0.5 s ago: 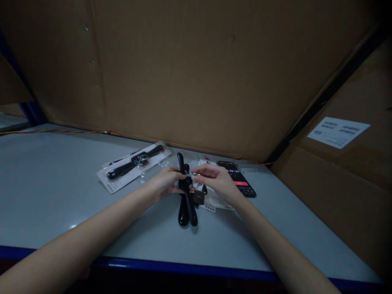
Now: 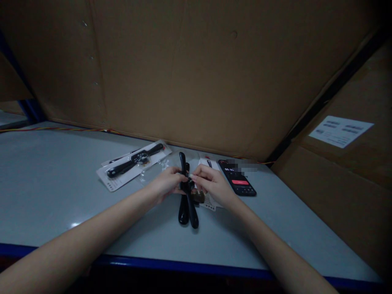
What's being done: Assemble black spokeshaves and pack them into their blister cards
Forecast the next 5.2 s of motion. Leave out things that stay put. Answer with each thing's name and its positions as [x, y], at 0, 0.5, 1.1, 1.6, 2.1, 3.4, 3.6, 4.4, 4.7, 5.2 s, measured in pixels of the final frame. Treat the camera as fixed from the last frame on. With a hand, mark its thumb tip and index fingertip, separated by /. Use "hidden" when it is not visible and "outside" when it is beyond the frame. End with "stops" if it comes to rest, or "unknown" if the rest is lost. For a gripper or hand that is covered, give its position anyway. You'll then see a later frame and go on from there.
left hand: [189, 181]/[192, 174] [188, 180]/[192, 177] [193, 184]/[193, 171] [195, 185]/[190, 172] [195, 183]/[190, 171] [195, 185]/[190, 171] [194, 187]/[190, 171] [195, 183]/[188, 169] stops
right hand: [192, 177]/[195, 182] [192, 178]/[194, 183] [194, 176]/[196, 175] [191, 176]/[193, 178] [194, 176]/[196, 178] [198, 180]/[190, 179] [198, 180]/[191, 180] [196, 176]/[198, 178] [195, 180]/[198, 185] [199, 182]/[192, 177]

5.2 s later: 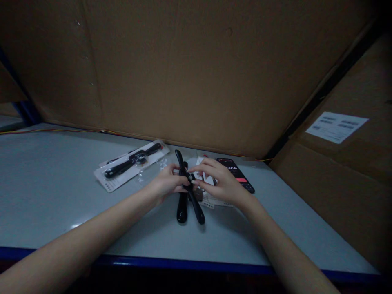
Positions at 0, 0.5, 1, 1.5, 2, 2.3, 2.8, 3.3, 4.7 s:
right hand: [197, 181]/[190, 176] [193, 179]/[198, 187] [195, 179]/[192, 176] [191, 175]/[200, 188] [191, 177]/[199, 183] [199, 171]/[191, 181] [195, 177]/[198, 184] [197, 176]/[195, 177] [194, 180]/[197, 184]

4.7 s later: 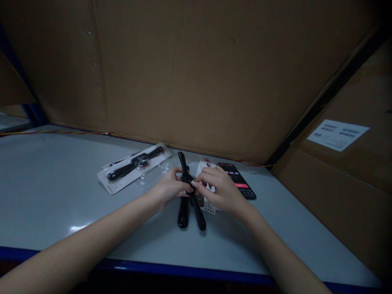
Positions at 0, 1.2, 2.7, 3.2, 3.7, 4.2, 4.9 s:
black spokeshave: [189, 185] [189, 183] [189, 183] [190, 178] [186, 170] [187, 168] [203, 158]
left hand: [194, 190]/[189, 174] [195, 191]/[188, 172] [196, 191]/[190, 172] [199, 189]/[193, 168] [190, 170]/[186, 157] [195, 172]/[189, 156] [172, 178]/[162, 165]
right hand: [196, 184]/[199, 189] [198, 186]/[192, 184] [194, 185]/[200, 188] [196, 175]/[202, 188] [193, 180]/[199, 180] [190, 183]/[193, 192] [206, 172]/[204, 172]

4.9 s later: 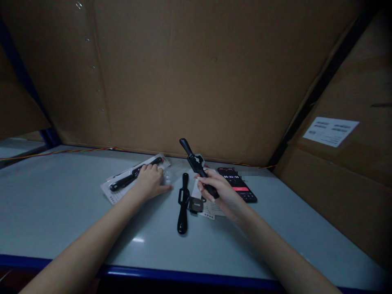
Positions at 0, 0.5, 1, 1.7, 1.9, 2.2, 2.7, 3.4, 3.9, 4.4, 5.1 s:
black spokeshave: [197, 166] [201, 162] [199, 156] [192, 164] [189, 169] [187, 172] [182, 172] [173, 173] [175, 176] [180, 182] [191, 199]
clear plastic blister: [164, 173] [167, 163] [177, 158] [186, 169] [186, 171] [183, 175] [179, 173] [172, 177] [173, 177] [177, 185] [184, 206]
yellow and white backing card: [218, 198] [218, 198] [218, 198] [218, 198] [218, 198] [218, 198] [218, 198] [217, 192] [219, 178] [226, 160] [247, 152]
left hand: [173, 187]/[163, 174] [171, 169]/[166, 164] [179, 166]/[176, 154] [191, 171]/[190, 167] [192, 175]/[186, 166] [191, 180]/[185, 168] [188, 177]/[180, 165] [178, 174]/[178, 169] [181, 178]/[178, 168] [185, 184]/[184, 171] [191, 207]/[199, 189]
right hand: [200, 179]/[199, 179] [205, 174]/[205, 175] [207, 168]/[205, 173] [195, 177]/[201, 171] [191, 184]/[194, 177] [190, 186]/[189, 175] [185, 187]/[186, 184] [212, 178]/[219, 178] [215, 183]/[223, 165] [227, 160]/[214, 157] [244, 151]/[248, 149]

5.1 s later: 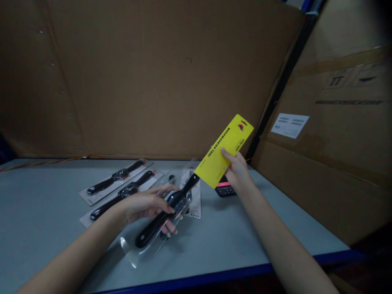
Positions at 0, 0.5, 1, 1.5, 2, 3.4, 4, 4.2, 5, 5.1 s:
black spokeshave: [175, 204] [176, 210] [175, 210] [175, 209] [168, 210] hidden hidden hidden hidden hidden
clear plastic blister: [168, 212] [168, 218] [167, 218] [167, 218] [159, 220] [139, 241] hidden hidden hidden hidden
yellow and white backing card: [224, 151] [235, 150] [237, 148] [237, 148] [204, 164] [171, 199] [165, 208] [167, 208] stops
left hand: [174, 213]/[183, 192] [174, 219]/[185, 200] [169, 220]/[184, 199] [171, 222]/[185, 199] [177, 199]/[184, 188] [175, 200]/[180, 200] [177, 201]/[183, 198] [176, 199]/[183, 199] [177, 204]/[184, 201] [178, 206]/[184, 201]
right hand: [222, 149]/[226, 147] [232, 148]/[239, 146] [235, 147]/[241, 143] [236, 147]/[241, 142] [202, 161]/[205, 156] [200, 163]/[197, 160] [192, 173]/[194, 162] [192, 173]/[195, 160] [192, 173]/[200, 153] [191, 174]/[201, 153]

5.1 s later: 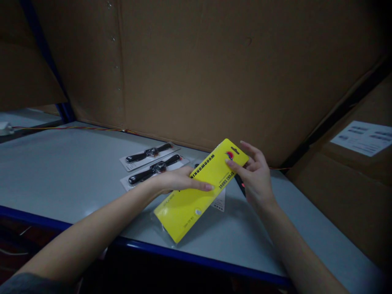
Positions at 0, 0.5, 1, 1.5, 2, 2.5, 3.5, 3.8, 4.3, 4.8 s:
black spokeshave: hidden hidden hidden hidden hidden hidden [166, 149] [153, 157] [150, 155] [151, 159]
clear plastic blister: hidden hidden hidden hidden hidden hidden [165, 150] [153, 158] [150, 157] [150, 161]
yellow and white backing card: [202, 189] [192, 155] [189, 164] [189, 160] [187, 157] [190, 161] [180, 138] [154, 159] [149, 159] [150, 163]
left hand: [212, 189]/[214, 186] [202, 159]/[200, 151] [197, 160]/[194, 153] [194, 151]/[192, 149] [191, 149]/[189, 149] [198, 158]/[194, 151] [179, 146]/[185, 129] [155, 158]/[155, 153] [160, 164]/[157, 151] [205, 186]/[197, 185]
right hand: [229, 163]/[243, 144] [203, 182]/[197, 174] [200, 186]/[196, 180] [201, 181]/[198, 177] [197, 190]/[197, 181] [196, 187]/[194, 186] [219, 163]/[208, 168] [227, 158]/[220, 163] [229, 158]/[225, 162] [223, 178]/[209, 169]

